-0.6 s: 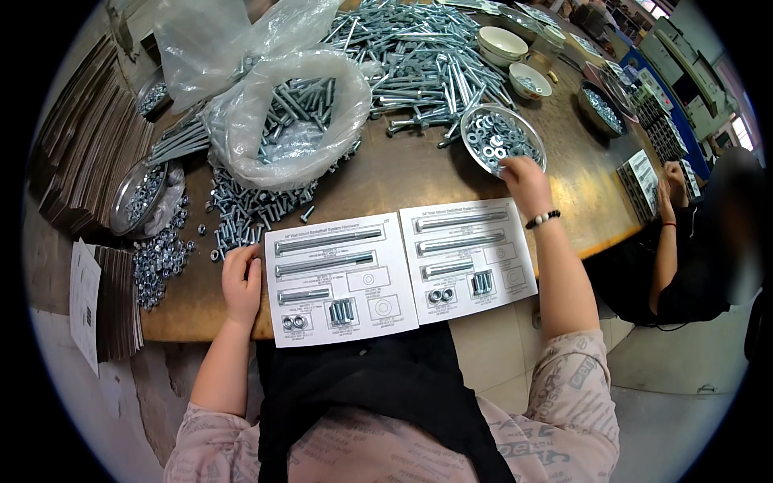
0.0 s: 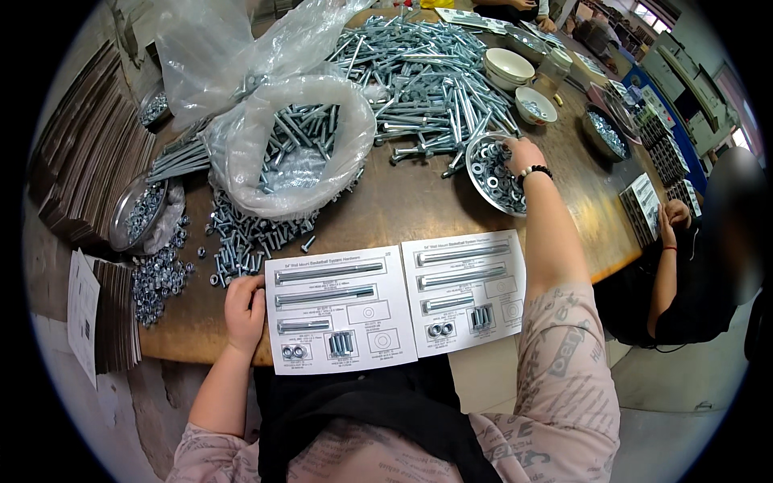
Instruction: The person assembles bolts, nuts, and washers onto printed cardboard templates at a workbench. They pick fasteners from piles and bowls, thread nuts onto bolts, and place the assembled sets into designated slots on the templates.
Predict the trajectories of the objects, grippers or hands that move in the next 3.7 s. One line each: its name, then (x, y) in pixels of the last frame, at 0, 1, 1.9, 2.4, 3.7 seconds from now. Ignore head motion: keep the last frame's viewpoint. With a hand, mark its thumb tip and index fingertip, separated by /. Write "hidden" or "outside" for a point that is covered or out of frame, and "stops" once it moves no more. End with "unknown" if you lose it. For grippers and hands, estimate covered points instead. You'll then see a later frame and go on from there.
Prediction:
small stack of metal washers: hidden (520, 185) (360, 282) (378, 331) (425, 383)
left hand: (259, 292)/(260, 280) (254, 288)/(256, 279) (352, 292)/(355, 266) (367, 343)/(379, 322) (501, 305)/(508, 304)
right hand: (515, 159)/(506, 145) (537, 178)/(529, 170) (361, 285)/(353, 259) (374, 346)/(365, 292) (420, 391)/(406, 366)

